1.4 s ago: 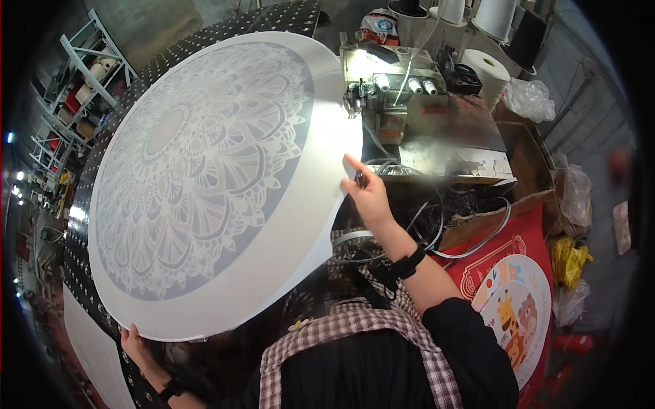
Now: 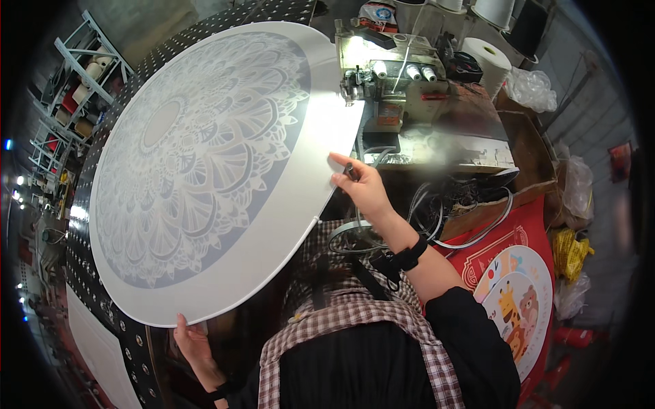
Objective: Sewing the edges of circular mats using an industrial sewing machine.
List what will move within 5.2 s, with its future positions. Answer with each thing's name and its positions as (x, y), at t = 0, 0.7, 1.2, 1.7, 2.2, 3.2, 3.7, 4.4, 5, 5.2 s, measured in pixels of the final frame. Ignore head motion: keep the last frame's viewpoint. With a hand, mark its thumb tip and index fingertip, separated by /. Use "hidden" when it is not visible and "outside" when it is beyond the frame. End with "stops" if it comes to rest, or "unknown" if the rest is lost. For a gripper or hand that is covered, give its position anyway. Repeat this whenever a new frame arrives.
round grey mandala-patterned mat: (198, 158) (197, 159) (197, 157) (198, 154) (198, 152) (185, 133) (188, 122) (215, 95) stops
small black thread snips: (351, 172) (334, 194) (345, 164) (347, 144) (349, 144) (337, 124) (331, 114) (314, 105) stops
left hand: (177, 315)/(179, 306) (244, 298)/(242, 289) (177, 317)/(179, 307) (182, 310)/(185, 300) (186, 303)/(188, 293) (122, 271)/(113, 271) (296, 132)/(295, 107) (297, 96)/(308, 82) stops
right hand: (336, 180)/(333, 158) (317, 199)/(316, 171) (327, 168)/(329, 143) (330, 147)/(332, 127) (332, 145)/(335, 125) (293, 144)/(295, 139) (333, 116)/(319, 115) (321, 93)/(311, 99) stops

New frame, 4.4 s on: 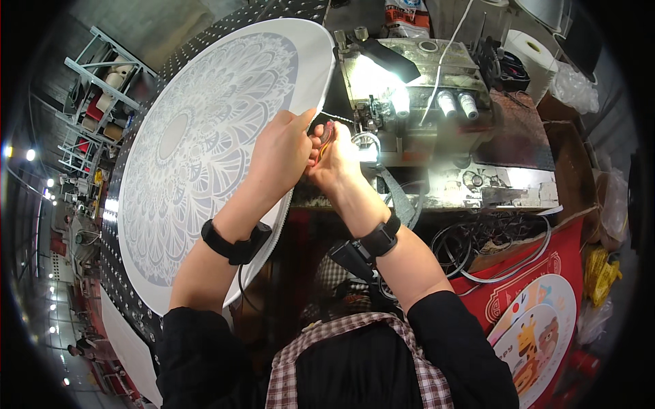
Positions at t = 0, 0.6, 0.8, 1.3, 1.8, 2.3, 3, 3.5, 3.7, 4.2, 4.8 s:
round grey mandala-patterned mat: (205, 148) (207, 147) (208, 147) (201, 152) (174, 174) (148, 229) (170, 295) (191, 264) (182, 303) outside (501, 367)
small black thread snips: (327, 138) (328, 138) (328, 138) (315, 122) (274, 125) (274, 209) (260, 217) (253, 180) (219, 254) hidden hidden
left hand: (302, 136)/(315, 114) (303, 138)/(318, 118) (304, 138)/(318, 117) (298, 139)/(312, 116) (257, 152)/(264, 121) (137, 235)/(128, 212) (148, 323)/(144, 316) (140, 314)/(144, 310) (137, 340)/(144, 331) (128, 311)/(103, 279) (421, 341)/(449, 316)
right hand: (335, 121)/(322, 132) (333, 123)/(322, 134) (334, 123)/(323, 133) (327, 121)/(313, 138) (288, 132)/(297, 94) (251, 204)/(254, 196) (247, 239)/(260, 220) (253, 217)/(261, 183) (233, 268)/(230, 249) unknown

